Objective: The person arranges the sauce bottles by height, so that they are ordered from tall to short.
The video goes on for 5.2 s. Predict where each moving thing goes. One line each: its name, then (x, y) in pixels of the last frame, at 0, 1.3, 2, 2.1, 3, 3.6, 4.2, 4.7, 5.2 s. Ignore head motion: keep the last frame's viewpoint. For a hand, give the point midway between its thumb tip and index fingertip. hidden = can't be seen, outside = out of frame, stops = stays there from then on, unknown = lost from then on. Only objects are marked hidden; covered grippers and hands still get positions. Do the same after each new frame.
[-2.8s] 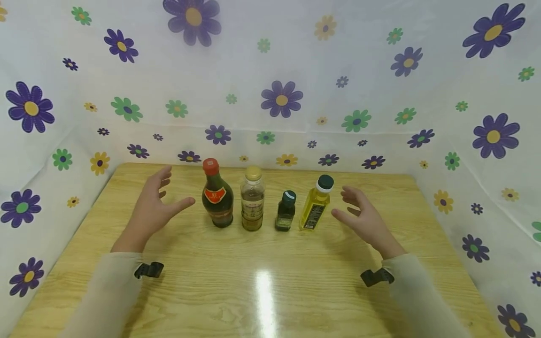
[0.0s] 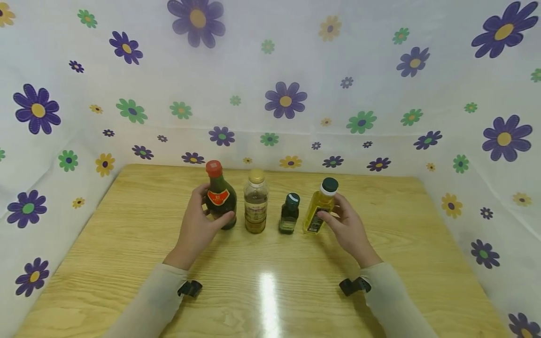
dark green bottle with red cap: (221, 199) (215, 181) (216, 168) stops
left hand: (225, 197) (221, 180) (220, 168) stops

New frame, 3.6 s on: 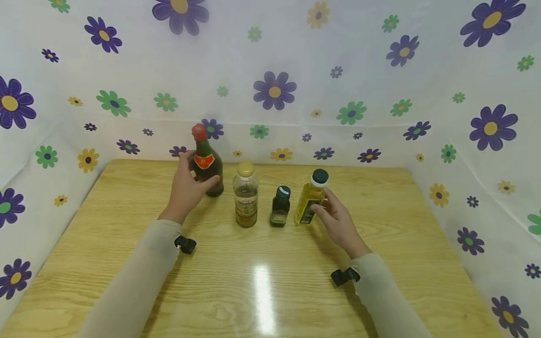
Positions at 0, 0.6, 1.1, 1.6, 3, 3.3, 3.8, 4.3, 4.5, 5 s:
left hand: (212, 165) (211, 164) (211, 164) (211, 164) (234, 186) (244, 190) (250, 188) stops

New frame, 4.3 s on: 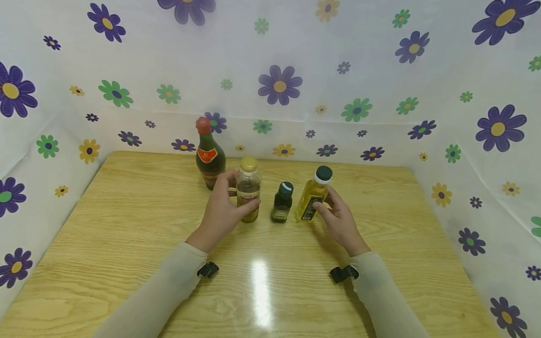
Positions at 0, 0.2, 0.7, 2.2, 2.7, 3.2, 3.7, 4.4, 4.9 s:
clear bottle with yellow cap: (249, 191) (248, 191) (248, 191) (248, 190) (246, 186) (245, 177) (247, 169) (246, 166) (247, 163)
left hand: (252, 186) (252, 186) (251, 187) (252, 186) (249, 183) (249, 173) (251, 166) (250, 163) (250, 160)

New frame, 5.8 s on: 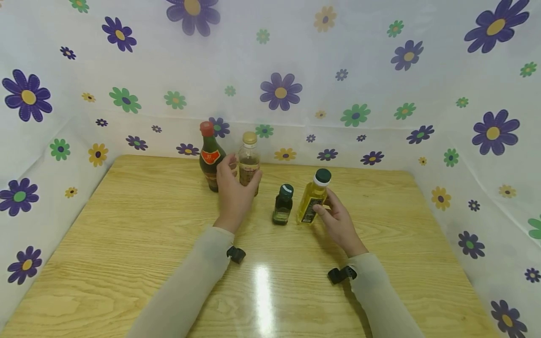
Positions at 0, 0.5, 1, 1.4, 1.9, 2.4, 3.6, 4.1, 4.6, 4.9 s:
yellow oil bottle with dark cap: (314, 198) (313, 198) (313, 198) (314, 197) (314, 198) (313, 198) (311, 178) (292, 169) (283, 169) (283, 170)
left hand: (249, 162) (212, 159) (214, 154) (220, 154) (220, 156) stops
right hand: (316, 194) (316, 193) (316, 193) (316, 193) (316, 193) (315, 193) (311, 177) (295, 168) (285, 166) (284, 168)

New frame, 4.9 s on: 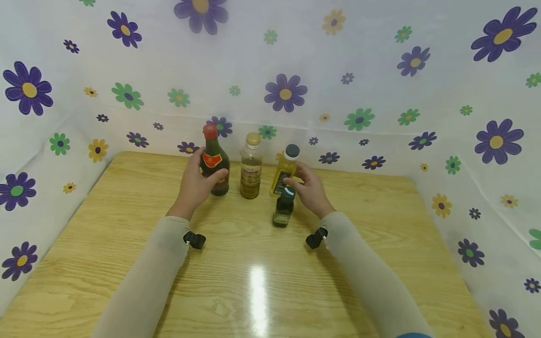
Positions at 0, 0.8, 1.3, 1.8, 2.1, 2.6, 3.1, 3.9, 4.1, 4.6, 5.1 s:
small dark green bottle: (284, 207) (284, 207) (284, 207) (284, 207) (284, 207) (284, 207) (284, 207) (282, 208) (282, 208) (290, 206) (308, 198)
right hand: (286, 169) (284, 170) (283, 170) (293, 167) (304, 173) (297, 199) (288, 206) (286, 206) (286, 206) (293, 206) (311, 197)

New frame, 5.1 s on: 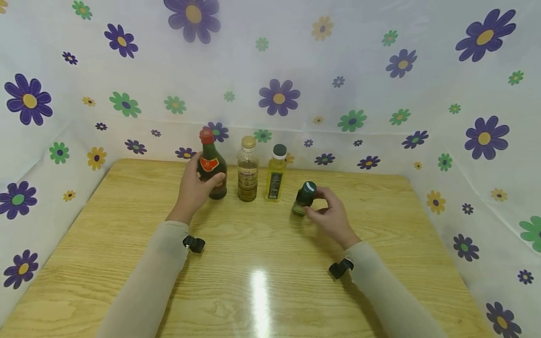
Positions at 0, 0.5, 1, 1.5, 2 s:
small dark green bottle: (304, 199) (306, 190) (301, 186) stops
right hand: (307, 198) (309, 189) (304, 183) stops

